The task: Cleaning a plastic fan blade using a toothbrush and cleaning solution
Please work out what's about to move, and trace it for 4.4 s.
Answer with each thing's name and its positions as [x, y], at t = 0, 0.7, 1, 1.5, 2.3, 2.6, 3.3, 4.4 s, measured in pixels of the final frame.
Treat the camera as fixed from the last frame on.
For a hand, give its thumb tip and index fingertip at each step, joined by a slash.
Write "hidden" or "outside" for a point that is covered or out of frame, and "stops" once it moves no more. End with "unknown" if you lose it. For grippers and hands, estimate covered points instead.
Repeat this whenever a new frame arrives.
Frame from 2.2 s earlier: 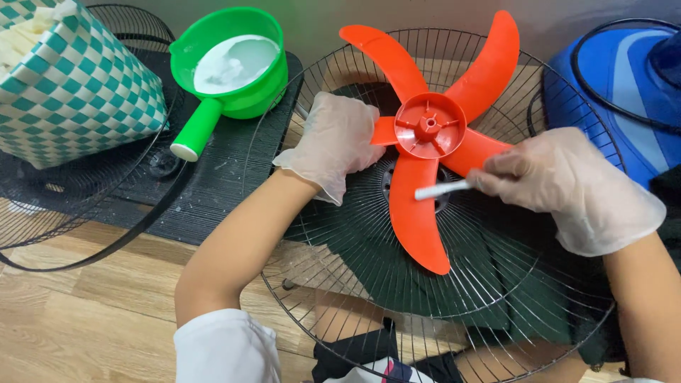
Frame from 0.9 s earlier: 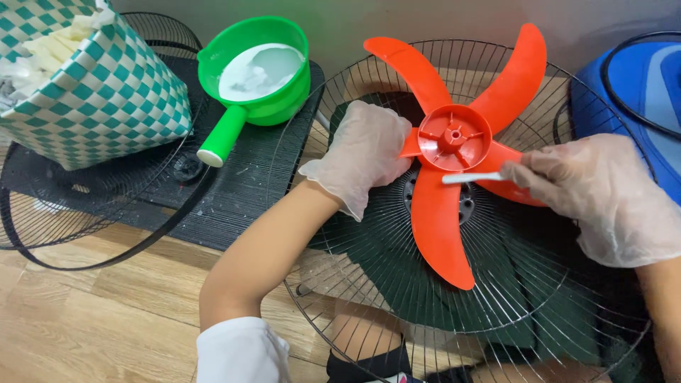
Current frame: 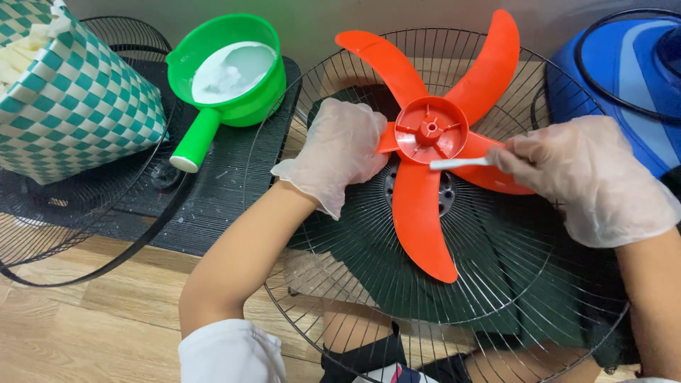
orange plastic fan blade: [431, 130] [432, 131] [433, 132] [434, 134] [435, 133] [434, 133] [434, 135] [431, 11]
white toothbrush: [479, 162] [463, 190] [464, 200] [462, 198] [462, 194] [470, 170] [471, 173] [672, 61]
left hand: [378, 146]/[362, 141] [379, 150]/[363, 143] [381, 151]/[364, 143] [381, 153]/[361, 145] [381, 151]/[363, 143] [380, 152]/[361, 144] [379, 156]/[359, 152] [346, 22]/[324, 44]
right hand: [506, 153]/[523, 160] [486, 183]/[503, 183] [484, 199]/[493, 193] [487, 194]/[504, 192] [484, 193]/[496, 195] [549, 188]/[502, 172] [494, 172]/[510, 175] outside/[646, 85]

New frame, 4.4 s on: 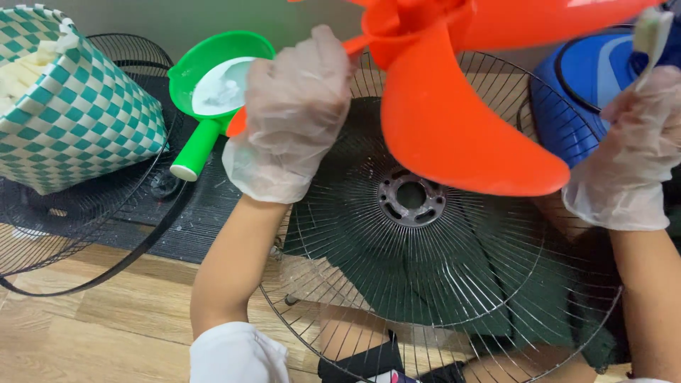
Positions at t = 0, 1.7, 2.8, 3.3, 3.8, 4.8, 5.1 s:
orange plastic fan blade: [417, 21] [396, 0] [468, 158] [459, 161] [440, 126] [405, 65] [392, 54]
white toothbrush: [648, 66] [587, 133] hidden [480, 213] [473, 172] [533, 117] [571, 116]
left hand: [338, 32]/[318, 53] [344, 52]/[350, 69] [403, 149]/[388, 160] [399, 149]/[379, 159] [381, 122]/[354, 148] [358, 85]/[343, 120] [349, 82]/[324, 116]
right hand: [660, 80]/[626, 89] [619, 104]/[599, 143] unknown

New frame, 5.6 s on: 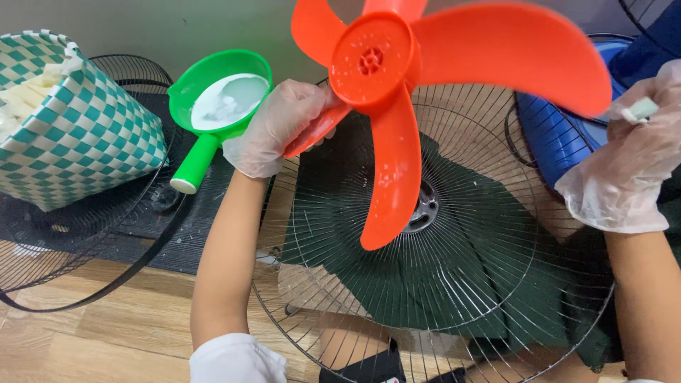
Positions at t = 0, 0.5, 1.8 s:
orange plastic fan blade: [372, 62] [412, 137] [412, 172]
white toothbrush: [645, 113] [615, 94] [499, 110]
left hand: [338, 87]/[329, 127] [359, 132]/[325, 151] [366, 162]/[341, 169]
right hand: [657, 82]/[631, 96] [637, 76]/[614, 91] [514, 106]/[535, 130]

